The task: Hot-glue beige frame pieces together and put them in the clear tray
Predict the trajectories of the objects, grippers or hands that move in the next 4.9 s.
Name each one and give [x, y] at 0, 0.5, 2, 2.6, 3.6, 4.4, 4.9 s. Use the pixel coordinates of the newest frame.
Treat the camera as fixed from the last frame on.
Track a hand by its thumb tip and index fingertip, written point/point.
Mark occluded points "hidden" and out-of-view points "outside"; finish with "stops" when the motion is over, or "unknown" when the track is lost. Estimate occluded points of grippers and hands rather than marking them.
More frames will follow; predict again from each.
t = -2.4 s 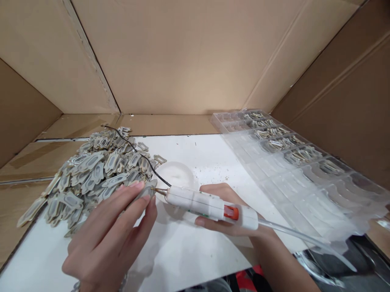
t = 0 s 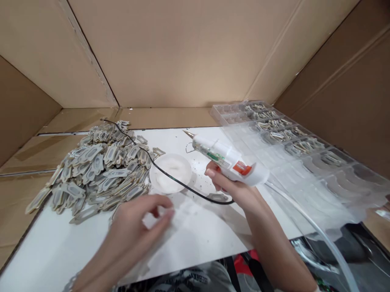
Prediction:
white hot glue gun: [227, 159] [238, 151] [204, 196] [201, 197] [200, 197] [202, 191] [214, 169]
beige frame piece: [218, 197] hidden [137, 172] [134, 172] [134, 172] [137, 172] [177, 190]
right hand: [203, 170]/[212, 179] [212, 160]/[216, 170] [190, 198]/[201, 206] [189, 199]/[191, 208] [188, 201]/[187, 208] [184, 196]/[194, 202] [186, 197]/[182, 180]

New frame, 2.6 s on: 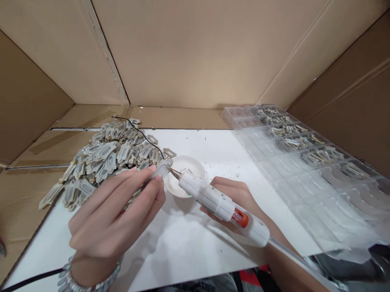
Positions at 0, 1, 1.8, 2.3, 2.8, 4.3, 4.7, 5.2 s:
white hot glue gun: [219, 204] [219, 205] [221, 198] [238, 176] [244, 175] [222, 198] [212, 210] [210, 210]
beige frame piece: [155, 174] [155, 174] [157, 175] [201, 197] [214, 207] hidden [150, 196] [149, 197]
left hand: [155, 185]/[156, 186] [155, 183]/[162, 187] [151, 188]/[157, 189] [191, 207]/[182, 192] [198, 203]/[194, 202] unknown
right hand: [206, 205]/[210, 216] [205, 207]/[205, 216] [201, 202]/[213, 210] [208, 204]/[200, 185] [229, 214]/[206, 190] [204, 211]/[213, 211] [202, 223]/[216, 220] [202, 224]/[215, 222]

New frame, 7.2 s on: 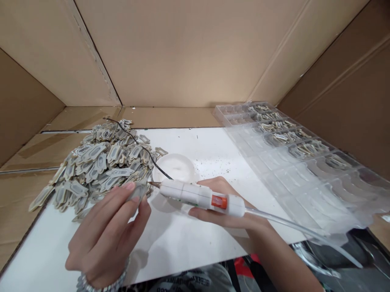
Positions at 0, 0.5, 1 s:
white hot glue gun: [201, 197] [218, 167] [262, 148]
right hand: [187, 212]/[206, 212] [202, 173]/[214, 180] [238, 154]/[242, 158]

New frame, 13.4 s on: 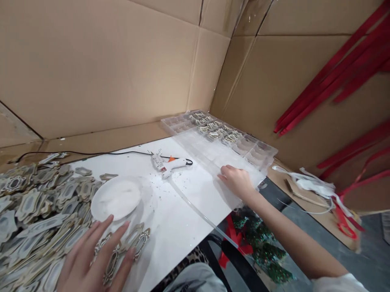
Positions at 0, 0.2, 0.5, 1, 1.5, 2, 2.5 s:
clear compartment tray: [218, 144] [218, 142] [219, 138] [224, 136] [225, 136] [216, 129] [206, 131]
right hand: [222, 175]/[224, 176] [233, 165]/[235, 169] [256, 155]/[264, 163] [276, 160]/[286, 171] [275, 167]/[288, 178] [283, 168]/[289, 167] [241, 156]/[238, 140]

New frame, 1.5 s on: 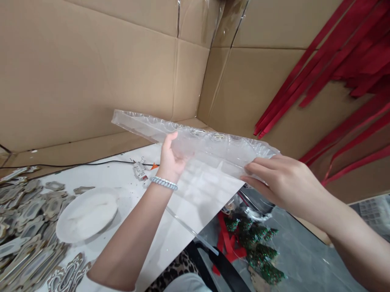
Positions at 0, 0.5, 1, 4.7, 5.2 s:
clear compartment tray: [198, 144] [186, 139] [180, 140] [188, 151] [185, 153]
left hand: [177, 132]/[179, 134] [171, 129]/[175, 128] [180, 133]/[177, 135] [188, 168]/[172, 161] [186, 172]/[165, 156]
right hand: [241, 174]/[256, 183] [248, 174]/[255, 172] [215, 163]/[210, 147] [231, 133]/[232, 139] [200, 191]/[200, 168]

